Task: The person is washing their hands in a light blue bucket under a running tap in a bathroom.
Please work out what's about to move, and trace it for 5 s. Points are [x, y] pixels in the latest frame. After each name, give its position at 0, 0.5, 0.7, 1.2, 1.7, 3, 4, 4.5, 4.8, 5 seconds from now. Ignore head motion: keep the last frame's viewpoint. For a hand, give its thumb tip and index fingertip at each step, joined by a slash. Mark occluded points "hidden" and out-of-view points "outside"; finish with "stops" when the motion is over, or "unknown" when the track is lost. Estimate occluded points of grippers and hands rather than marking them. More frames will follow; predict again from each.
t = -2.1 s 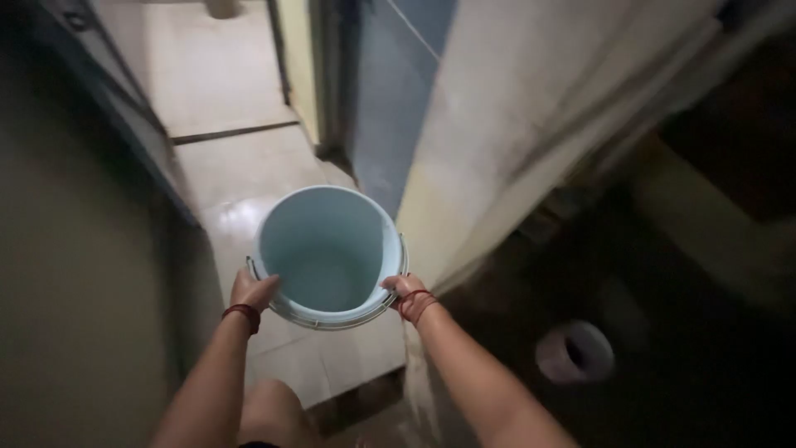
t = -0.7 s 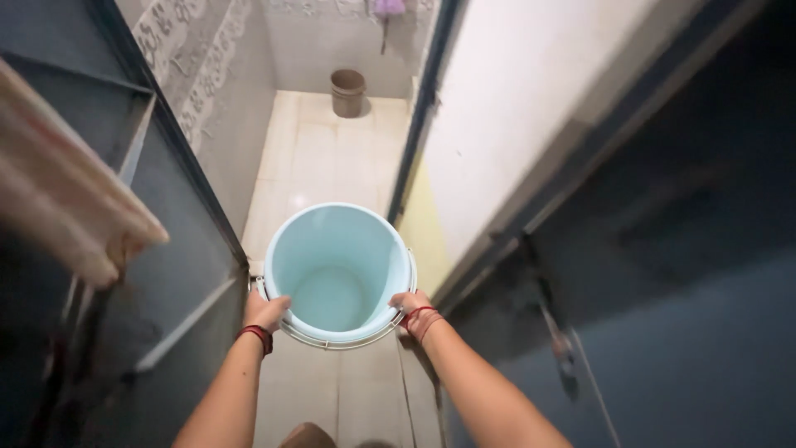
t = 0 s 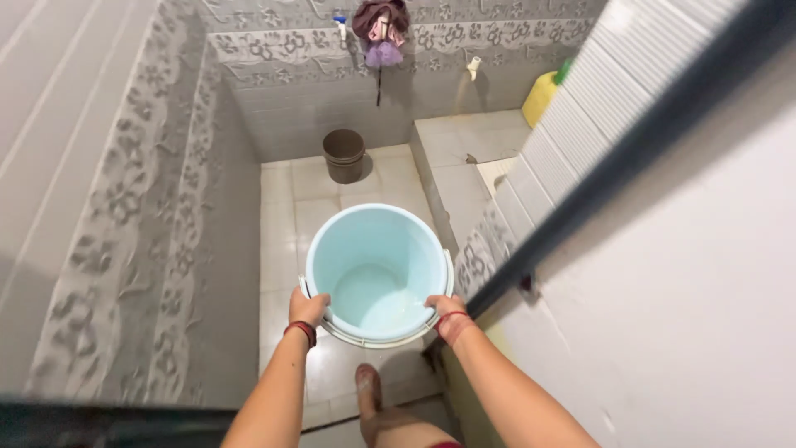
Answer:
light blue plastic bucket: [377, 274] [337, 69] [335, 20] outside outside [317, 9] [331, 64] [338, 63] stops
left hand: [327, 298]/[322, 291] [302, 79]/[300, 79] [304, 31]/[304, 34] outside outside [318, 13]/[315, 20] [332, 68]/[332, 78] [331, 70]/[325, 72] [336, 42]/[334, 44] outside
right hand: [426, 302]/[428, 292] [375, 92]/[380, 92] [369, 38]/[374, 40] outside outside [332, 9]/[331, 10] [344, 59]/[344, 61] [352, 64]/[354, 66] [341, 34]/[336, 33] outside

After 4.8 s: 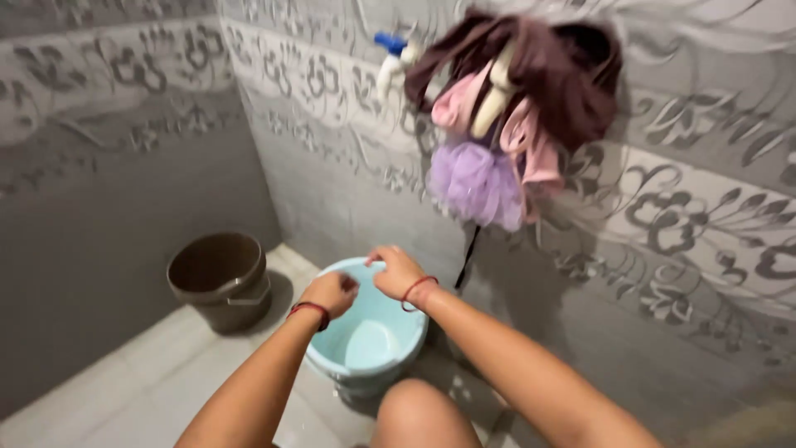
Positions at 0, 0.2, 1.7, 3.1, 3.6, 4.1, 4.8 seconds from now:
left hand: [355, 289]/[353, 285] [369, 149]/[362, 145] [345, 254]/[353, 258] [347, 238]/[353, 235] [342, 238]/[348, 236] [338, 236]/[348, 231] [341, 244]/[352, 241]
right hand: [380, 274]/[370, 262] [365, 135]/[365, 123] [379, 266]/[371, 262] [371, 238]/[371, 244] [377, 239]/[373, 240] [377, 240]/[372, 240] [384, 252]/[380, 252]

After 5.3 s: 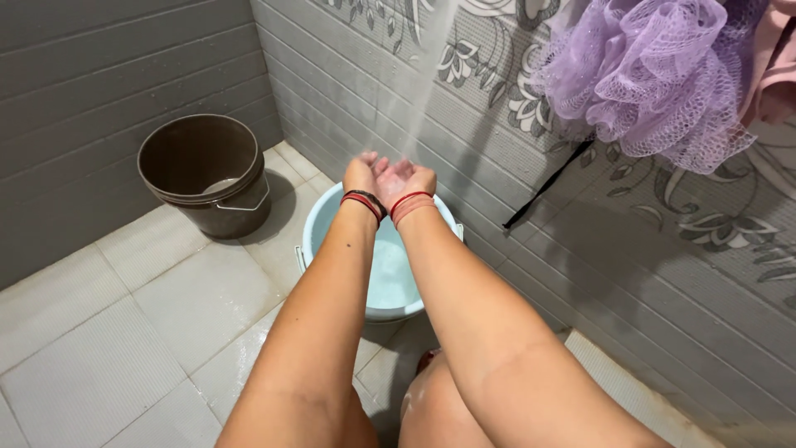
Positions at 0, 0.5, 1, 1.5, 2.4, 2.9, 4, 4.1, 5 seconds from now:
left hand: [368, 154]/[376, 152] [389, 162]/[374, 150] [392, 166]/[374, 151] [381, 142]/[377, 148] [357, 137]/[374, 129] [362, 145]/[376, 140] [387, 168]/[369, 161] [387, 173]/[368, 167] [358, 179]/[362, 179]
right hand: [408, 164]/[406, 164] [419, 156]/[404, 161] [420, 154]/[404, 161] [423, 159]/[412, 158] [428, 159]/[412, 150] [421, 158]/[417, 159] [411, 172]/[405, 162] [406, 175]/[401, 171] [413, 174]/[399, 178]

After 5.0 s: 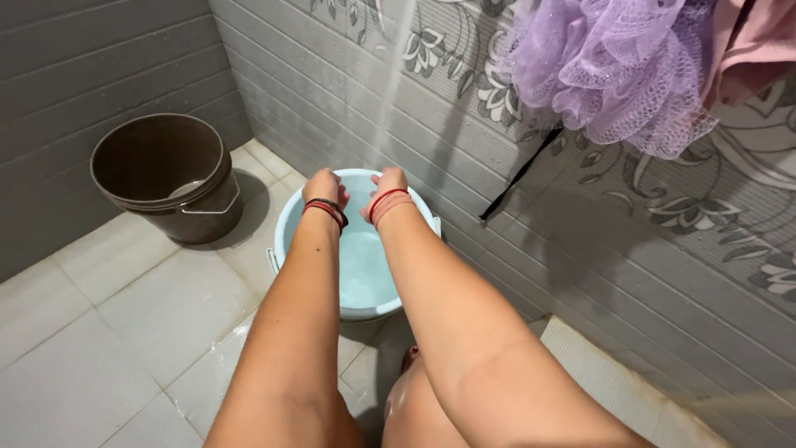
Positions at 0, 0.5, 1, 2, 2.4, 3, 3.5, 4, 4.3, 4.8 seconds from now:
left hand: [333, 177]/[337, 176] [323, 168]/[329, 173] [353, 176]/[324, 171] [366, 187]/[358, 187] [331, 175]/[339, 183] [307, 165]/[323, 166] [306, 165]/[322, 165] [315, 162]/[336, 163] [318, 161]/[344, 166] [321, 163]/[346, 174]
right hand: [388, 169]/[375, 173] [389, 170]/[381, 174] [388, 171]/[376, 174] [386, 171]/[376, 175] [392, 183]/[384, 189] [389, 179]/[380, 183] stops

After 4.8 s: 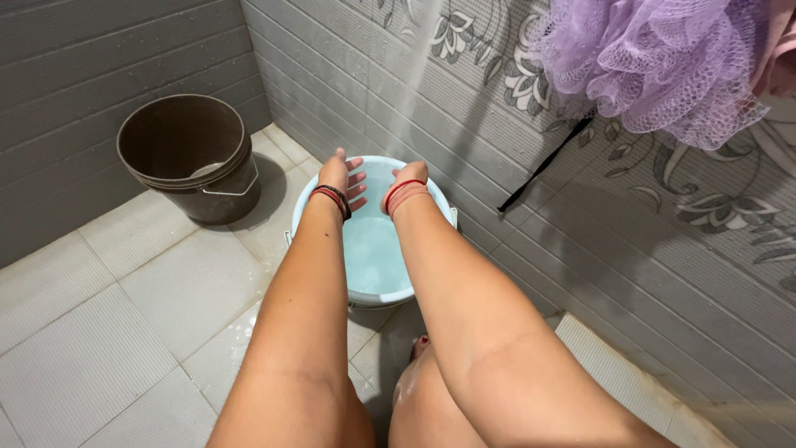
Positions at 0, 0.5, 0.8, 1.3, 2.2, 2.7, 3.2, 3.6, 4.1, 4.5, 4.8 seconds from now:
left hand: [339, 151]/[363, 163] [332, 153]/[354, 165] [328, 153]/[351, 164] [330, 151]/[359, 159] [360, 154]/[359, 163] [324, 151]/[343, 152] [335, 151]/[344, 151] [333, 151]/[342, 152] [337, 151]/[345, 151] [355, 149]/[377, 169] [348, 147]/[375, 167]

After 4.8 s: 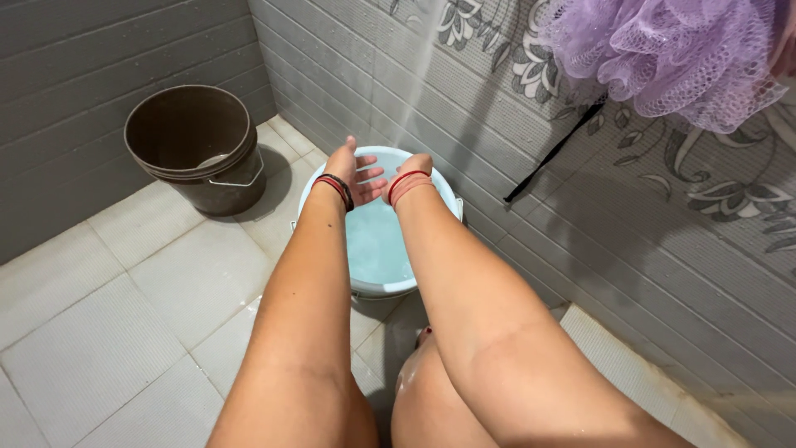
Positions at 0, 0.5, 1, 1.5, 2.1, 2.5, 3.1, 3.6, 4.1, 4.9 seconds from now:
left hand: [350, 139]/[377, 159] [357, 133]/[388, 166] [362, 135]/[398, 168] [365, 142]/[386, 163] [354, 140]/[369, 161] [335, 142]/[348, 152] [343, 148]/[353, 146] [343, 149]/[352, 145] [344, 148]/[351, 145] [364, 147]/[373, 153]
right hand: [417, 163]/[400, 167] [416, 162]/[401, 164] [415, 161]/[401, 175] [415, 163]/[399, 171] [416, 165]/[402, 168] [420, 165]/[408, 174] [415, 156]/[404, 157] [414, 158]/[400, 154] stops

